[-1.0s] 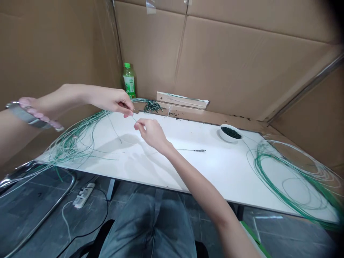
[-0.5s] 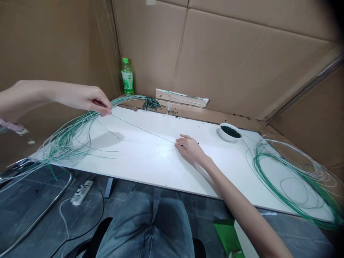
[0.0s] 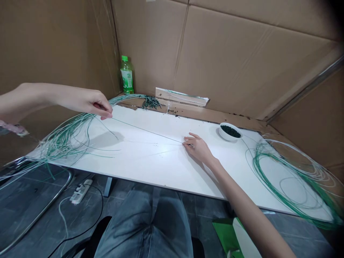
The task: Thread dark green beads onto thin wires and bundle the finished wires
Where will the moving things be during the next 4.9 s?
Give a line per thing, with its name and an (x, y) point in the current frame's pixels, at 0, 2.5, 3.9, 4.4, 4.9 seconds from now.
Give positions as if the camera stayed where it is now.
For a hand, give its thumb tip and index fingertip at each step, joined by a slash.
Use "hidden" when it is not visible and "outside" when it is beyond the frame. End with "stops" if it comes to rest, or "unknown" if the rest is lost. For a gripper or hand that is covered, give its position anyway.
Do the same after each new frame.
thin green wire with beads: (144, 130) (143, 140) (90, 74) (105, 79) hidden
left hand: (115, 118)/(98, 119) (109, 122)/(98, 126) (53, 115)/(57, 119) (83, 106)/(87, 109) (89, 95)/(82, 92)
right hand: (183, 145)/(183, 143) (194, 154)/(194, 152) unknown

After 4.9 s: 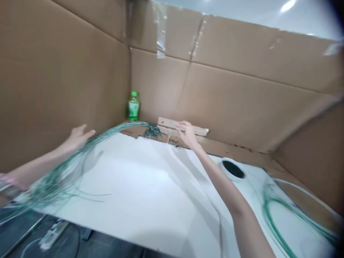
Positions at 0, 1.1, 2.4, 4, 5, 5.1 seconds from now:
thin bare green wire: hidden hidden (302, 227) hidden (188, 137) (184, 138)
left hand: (96, 128)/(91, 124) (286, 236)/(283, 229) (289, 238)/(292, 233) (334, 257)/(332, 256) (161, 151)/(154, 168) (156, 150)/(146, 166)
right hand: (176, 129)/(177, 125) (295, 207)/(294, 205) (294, 227)/(288, 223) unknown

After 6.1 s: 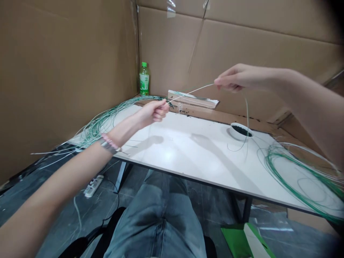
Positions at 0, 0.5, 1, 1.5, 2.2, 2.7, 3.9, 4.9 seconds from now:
thin bare green wire: (195, 90) (178, 112) (153, 114) (153, 114) (179, 122) (144, 112) (145, 107) (147, 108)
pinch of dark green beads: hidden hidden hidden hidden hidden hidden (240, 125) (211, 133)
left hand: (165, 99)/(160, 108) (123, 105)/(119, 107) (208, 126)/(205, 126) (194, 126)/(187, 134) (170, 122)/(163, 126) (200, 131)/(192, 139) (186, 136)/(179, 142) (186, 136)/(179, 141)
right hand: (214, 84)/(221, 91) (240, 116)/(247, 124) (207, 127)/(207, 133) (207, 129)/(210, 137) (204, 129)/(205, 136) (196, 133)/(197, 132) (237, 123)/(238, 124) (211, 130)/(211, 131)

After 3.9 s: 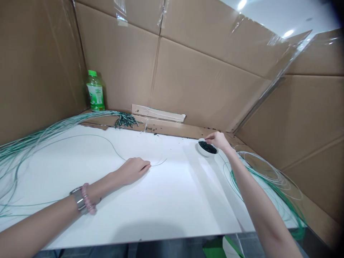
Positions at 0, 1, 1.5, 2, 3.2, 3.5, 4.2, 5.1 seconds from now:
pinch of dark green beads: (206, 140) (181, 152) stops
right hand: (203, 139)/(203, 139) (180, 149)/(181, 149) (181, 148)/(181, 148) (182, 149)/(181, 148) (183, 149)/(183, 149) (183, 149)/(183, 149) stops

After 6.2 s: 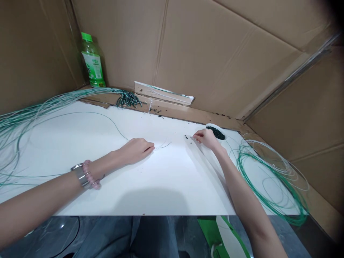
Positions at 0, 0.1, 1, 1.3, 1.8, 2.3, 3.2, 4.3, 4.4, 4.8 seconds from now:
pinch of dark green beads: hidden hidden hidden hidden hidden hidden hidden (214, 128) (211, 126) (194, 137)
right hand: (191, 136)/(192, 136) (191, 137)/(193, 137) (189, 137)/(191, 137) (190, 137)/(192, 138) (191, 136)/(193, 136) (191, 136)/(191, 135) (191, 134)/(191, 132) (211, 124)/(212, 123) (208, 126)/(208, 125) (193, 133)/(193, 133)

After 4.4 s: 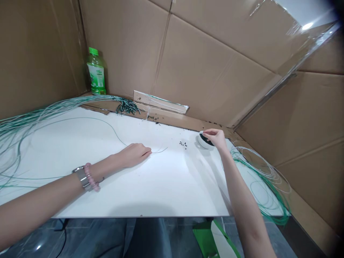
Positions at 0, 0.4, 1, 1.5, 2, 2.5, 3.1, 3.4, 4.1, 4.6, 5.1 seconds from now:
pinch of dark green beads: (203, 133) (189, 143) (187, 144) (186, 144) (191, 150) (191, 150) (191, 150) (191, 150) hidden hidden hidden
pinch of dark green beads: hidden hidden hidden hidden hidden hidden (206, 136) (191, 142) (189, 147) stops
right hand: (201, 133)/(201, 132) (188, 140)/(188, 139) (187, 141)/(186, 141) (188, 141)/(187, 141) (191, 140)/(191, 139) (200, 137)/(203, 136) (203, 136)/(205, 134) (190, 141)/(191, 140) (189, 145)/(189, 143) stops

